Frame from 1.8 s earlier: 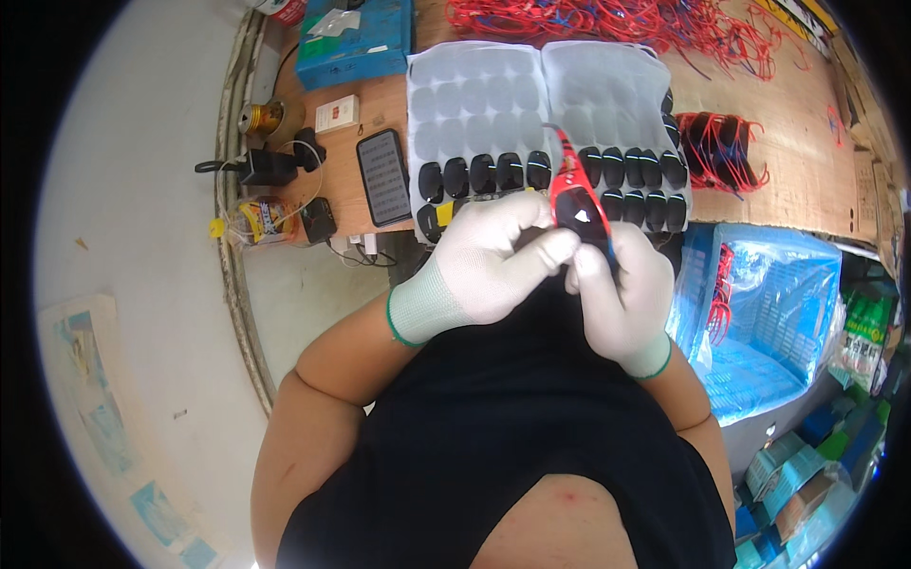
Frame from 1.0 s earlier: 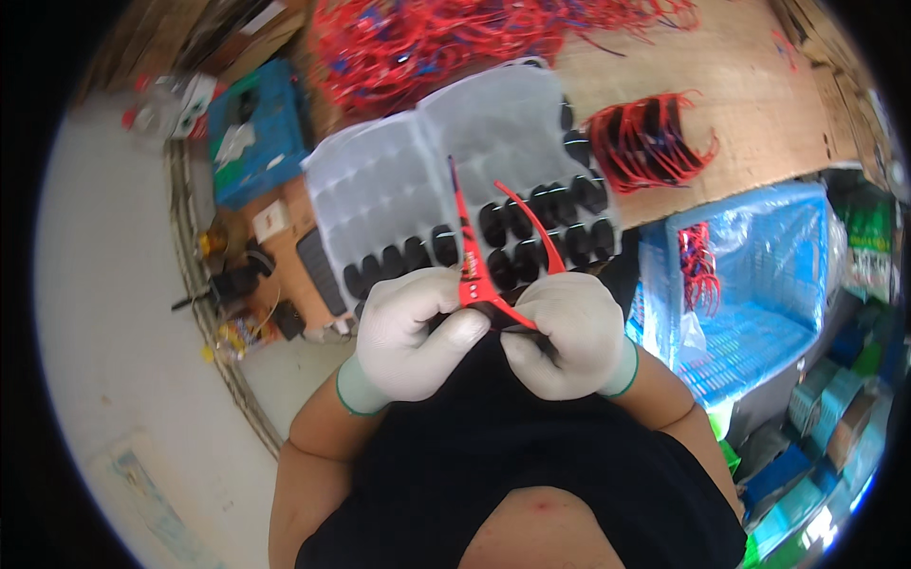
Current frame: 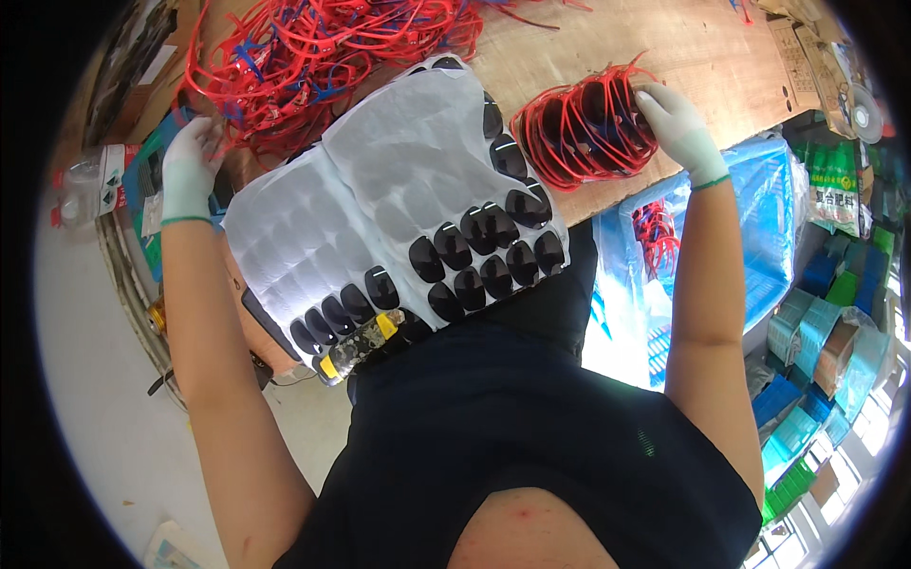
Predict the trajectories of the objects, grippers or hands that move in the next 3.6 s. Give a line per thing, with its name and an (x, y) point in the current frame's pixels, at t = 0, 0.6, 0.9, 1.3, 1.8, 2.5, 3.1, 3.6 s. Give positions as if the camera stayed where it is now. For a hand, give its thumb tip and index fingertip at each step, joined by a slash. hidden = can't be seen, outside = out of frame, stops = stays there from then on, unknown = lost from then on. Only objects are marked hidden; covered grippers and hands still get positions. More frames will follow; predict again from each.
red and blue sunglasses frame: (228, 131) (280, 299) (384, 354) (333, 366) (386, 386) (398, 425) (400, 429) (402, 394)
dark sunglass lens: (426, 259) (426, 259) (424, 260) (392, 287) (392, 400) (397, 448) (399, 448) (421, 414)
left hand: (200, 120)/(203, 116) (312, 340)/(297, 319) (392, 391)/(392, 368) (358, 389)/(357, 369) (393, 410)/(398, 392) (383, 451)/(404, 439) (407, 459)/(402, 444) (354, 339)/(354, 324)
right hand: (641, 94)/(634, 92) (477, 246)/(475, 223) (436, 267)/(439, 237) (412, 286)/(395, 271) (413, 372)/(393, 347) (425, 418)/(416, 427) (414, 433)/(421, 438) (451, 409)/(460, 400)

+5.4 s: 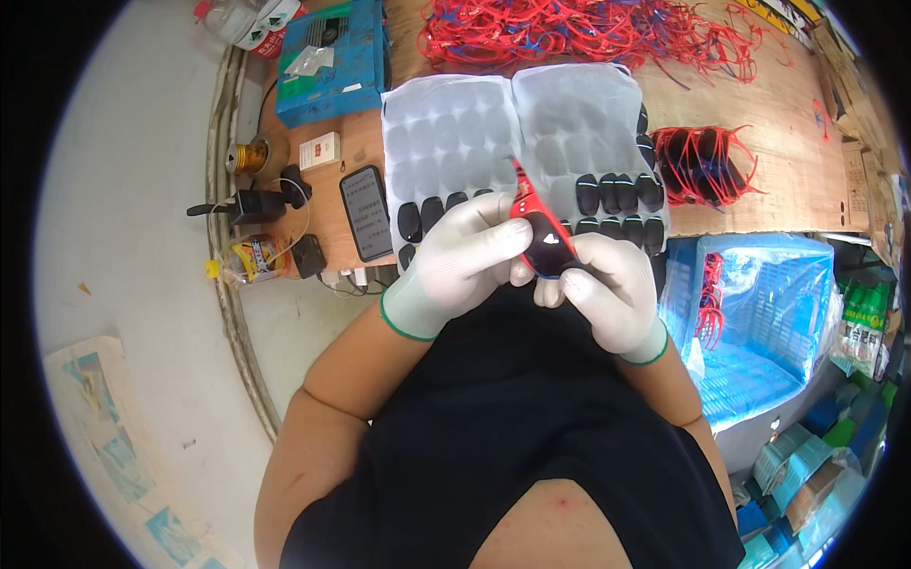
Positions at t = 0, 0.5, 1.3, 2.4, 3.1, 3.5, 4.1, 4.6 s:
red and blue sunglasses frame: (548, 245) (513, 223) (524, 248) (568, 269) (735, 137) (724, 167) (738, 164) (738, 164)
red and blue sunglasses frame: hidden hidden hidden hidden hidden hidden (398, 22) (487, 178)
dark sunglass lens: (545, 245) (502, 220) (499, 240) (554, 256) hidden hidden hidden hidden
left hand: (526, 221)/(545, 230) (473, 199)/(503, 208) (488, 230)/(499, 227) (551, 288)/(542, 285) (545, 197)/(558, 195) (419, 52)/(415, 69) (387, 9)/(390, 12) (486, 215)/(494, 180)
right hand: (566, 275)/(542, 266) (540, 252)/(520, 268) (543, 284)/(538, 282) (567, 298)/(575, 301) (729, 165)/(726, 162) (728, 158)/(723, 157) (651, 203)/(664, 183) (658, 219)/(659, 198)

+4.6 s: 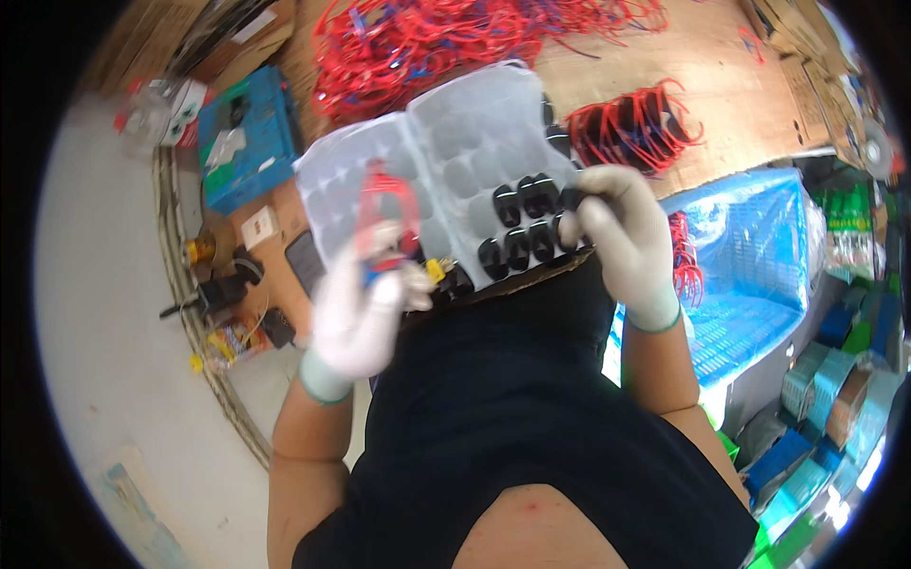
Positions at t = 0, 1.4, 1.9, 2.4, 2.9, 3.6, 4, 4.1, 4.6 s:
red and blue sunglasses frame: (386, 235) (451, 302) (434, 383) (451, 282) (430, 302) (442, 294) (444, 295) (446, 296) (455, 293)
dark sunglass lens: (574, 199) (448, 301) (441, 389) (459, 322) hidden hidden hidden hidden hidden
dark sunglass lens: (349, 276) (349, 276) (349, 276) (331, 276) (423, 303) (440, 297) (444, 299) (446, 299) (448, 285)
left hand: (393, 270)/(395, 233) (442, 335)/(456, 294) (425, 391)/(424, 370) (329, 267)/(321, 274) (392, 309)/(420, 300) (405, 282)/(435, 289) (419, 289)/(430, 291) (419, 299)/(430, 295) (448, 325)/(452, 321)
right hand: (578, 217)/(574, 195) (466, 318)/(463, 326) (457, 387)/(448, 357) (476, 349)/(440, 299) (450, 343)/(446, 339) (465, 319)/(466, 319) (466, 324)/(474, 315) (469, 322)/(479, 315) (469, 323)/(474, 322)

